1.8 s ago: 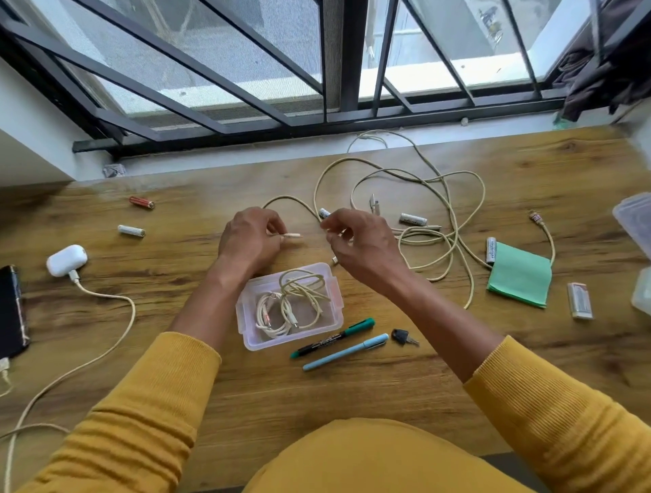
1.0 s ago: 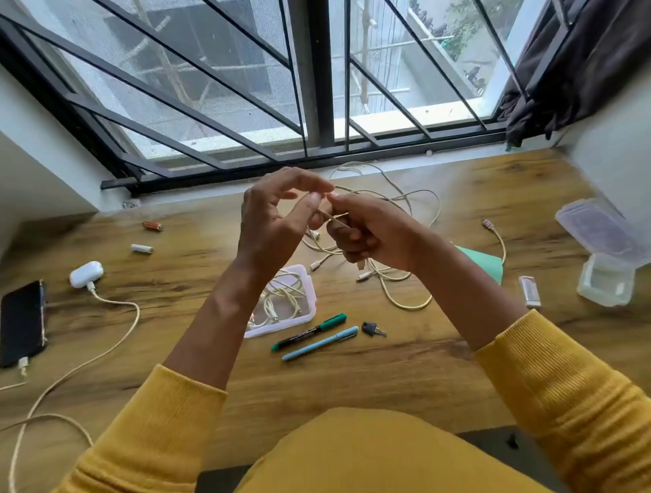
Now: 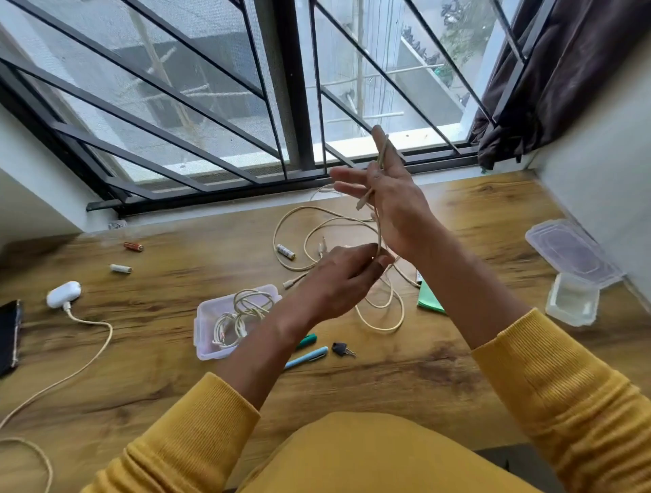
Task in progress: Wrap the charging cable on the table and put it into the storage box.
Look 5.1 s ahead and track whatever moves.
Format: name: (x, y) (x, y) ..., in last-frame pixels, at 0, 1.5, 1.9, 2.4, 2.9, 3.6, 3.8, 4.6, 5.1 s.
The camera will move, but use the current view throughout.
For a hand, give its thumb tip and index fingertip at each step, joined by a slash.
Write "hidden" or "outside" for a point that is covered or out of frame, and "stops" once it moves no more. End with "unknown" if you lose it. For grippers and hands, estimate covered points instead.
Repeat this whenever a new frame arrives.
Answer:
beige charging cable: (378, 229) (342, 197) (344, 201) (339, 211) (345, 204) (371, 194) (366, 187) (340, 199) (367, 187)
left hand: (387, 255)/(386, 265) (333, 174)/(340, 173) (329, 180)/(338, 178) (318, 170)/(328, 172) (309, 182)/(314, 185) (362, 243)/(367, 242) (357, 216)/(366, 225) (320, 185)/(325, 203) (341, 218)/(351, 221)
right hand: (374, 164)/(375, 132) (353, 171)/(355, 202) (365, 172)/(360, 224) (341, 239)/(336, 251) (355, 187)/(350, 238) (371, 149)/(353, 142) (356, 175)/(346, 179) (348, 188)/(354, 213) (387, 143)/(361, 138)

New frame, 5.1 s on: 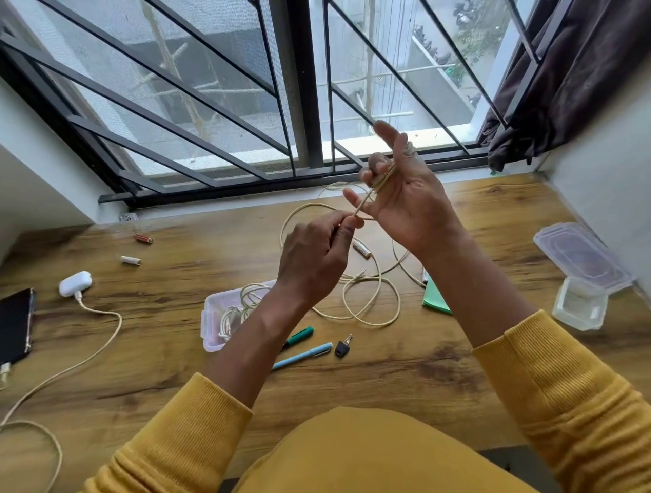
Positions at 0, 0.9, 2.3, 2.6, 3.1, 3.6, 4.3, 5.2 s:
beige charging cable: (376, 185) (348, 232) (361, 200) (345, 248) (345, 240) (356, 216) (323, 220) (331, 236)
left hand: (350, 215)/(359, 218) (332, 215)/(341, 203) (358, 235)/(358, 238) (351, 236)/(345, 238) (330, 225)/(332, 217) (329, 200)/(334, 226) (295, 191)/(309, 223) (316, 198)/(319, 231)
right hand: (397, 141)/(372, 135) (354, 192)/(331, 267) (348, 185)/(328, 194) (339, 200)/(317, 258) (351, 189)/(325, 270) (359, 173)/(345, 246) (336, 195)/(337, 200) (332, 211)/(328, 209)

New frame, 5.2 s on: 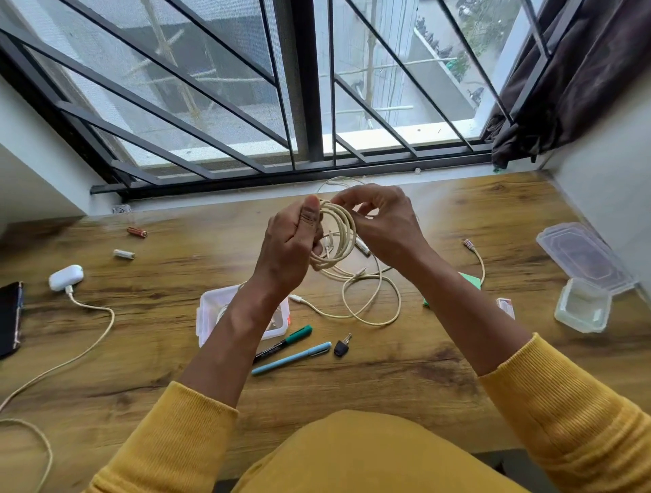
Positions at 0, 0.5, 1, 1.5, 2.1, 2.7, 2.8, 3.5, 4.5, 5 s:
beige charging cable: (334, 234) (333, 228) (334, 228) (331, 228) (323, 234) (319, 240) (318, 240) (310, 221) (300, 216) (303, 221)
left hand: (319, 194)/(321, 229) (313, 196)/(323, 216) (315, 192)/(318, 211) (318, 195)/(325, 211) (306, 203)/(309, 220) (320, 210)/(322, 215) (323, 210)/(323, 214) (320, 197)/(315, 203) (296, 184)/(289, 194) (299, 187)/(295, 201)
right hand: (334, 208)/(331, 205) (344, 204)/(344, 200) (336, 203)/(343, 203) (328, 220)/(331, 202) (330, 208)/(330, 211) (328, 215)/(332, 217) (325, 214)/(334, 217) (331, 194)/(331, 194) (351, 207)/(331, 194) (332, 203)/(334, 195)

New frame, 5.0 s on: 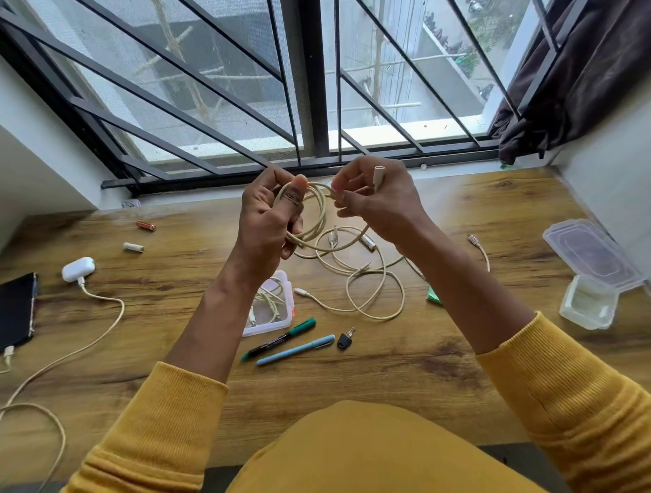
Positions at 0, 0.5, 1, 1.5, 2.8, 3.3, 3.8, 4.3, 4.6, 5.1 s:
beige charging cable: (307, 213) (307, 208) (311, 213) (317, 210) (317, 214) (328, 224) (321, 225) (296, 210) (307, 204) (312, 206)
left hand: (303, 180)/(299, 194) (300, 173)/(298, 186) (308, 176)/(301, 193) (292, 172)/(301, 194) (302, 179)/(313, 182) (320, 193)/(320, 207) (325, 198)/(323, 203) (285, 178)/(289, 193) (295, 170)/(304, 188) (295, 176)/(306, 192)
right hand: (337, 197)/(338, 189) (335, 202)/(315, 202) (319, 208)/(317, 195) (327, 196)/(315, 199) (326, 192)/(323, 201) (335, 181)/(336, 198) (327, 174)/(324, 202) (340, 191)/(341, 194) (328, 218)/(326, 210) (328, 197)/(320, 185)

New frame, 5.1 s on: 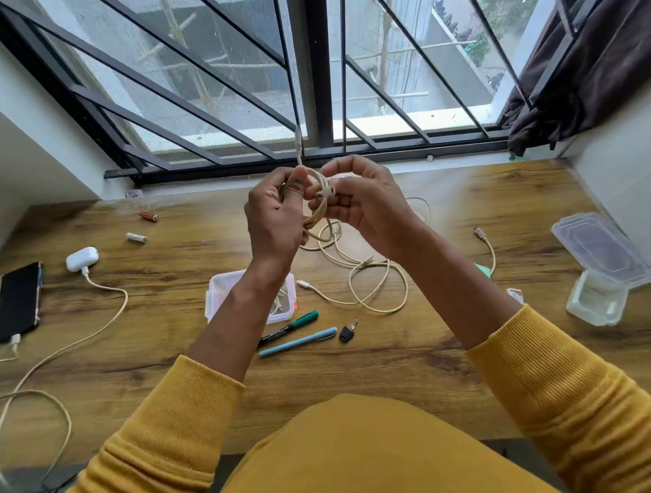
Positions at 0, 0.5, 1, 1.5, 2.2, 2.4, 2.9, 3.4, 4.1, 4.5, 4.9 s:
beige charging cable: (315, 197) (312, 209) (315, 214) (315, 222) (325, 216) (329, 215) (330, 218) (329, 221) (334, 231) (339, 240) (333, 232)
left hand: (297, 166)/(309, 183) (295, 177)/(302, 184) (305, 189)/(308, 199) (304, 199)/(307, 207) (315, 186)/(329, 193) (319, 188)/(331, 196) (326, 194)/(328, 204) (319, 196)/(324, 207) (331, 212)/(333, 217) (348, 231)/(349, 233) (339, 217)/(334, 217)
right hand: (332, 188)/(324, 175) (310, 203)/(310, 196) (323, 172)/(325, 163) (358, 185)/(356, 177) (332, 213)/(327, 203) (331, 208)/(332, 203) (332, 199)/(332, 196) (335, 182)/(333, 181) (346, 180)/(351, 174) (343, 199)/(340, 191) (323, 199)/(315, 193)

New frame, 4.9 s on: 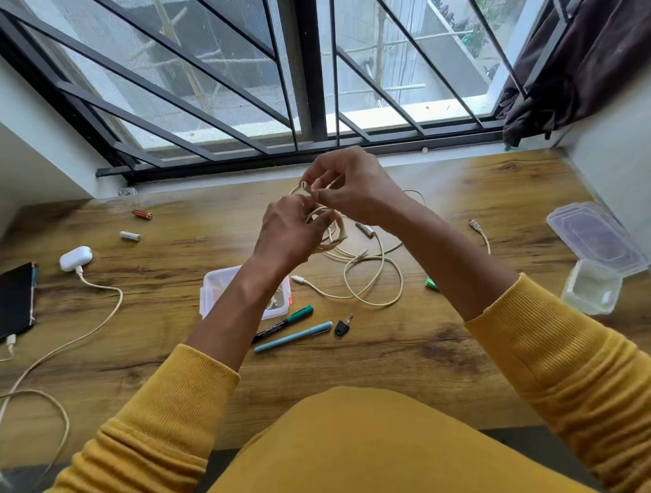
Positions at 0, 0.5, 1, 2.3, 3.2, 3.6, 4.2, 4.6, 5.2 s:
beige charging cable: (325, 226) (321, 221) (316, 211) (324, 202) (317, 205) (318, 204) (295, 234) (256, 278) (243, 254)
left hand: (331, 210)/(327, 211) (329, 204)/(328, 209) (311, 187)/(317, 179) (292, 181)/(327, 179) (305, 197)/(306, 191) (307, 192)/(290, 170) (273, 230)/(272, 221) (236, 278)/(232, 272) (223, 249)/(223, 242)
right hand: (314, 193)/(306, 187) (325, 198)/(316, 166) (322, 178)/(322, 198) (333, 176)/(335, 184) (332, 171)/(330, 192) (337, 179)/(346, 172) (310, 235)/(311, 218) (276, 267)/(273, 260) (259, 236)/(258, 233)

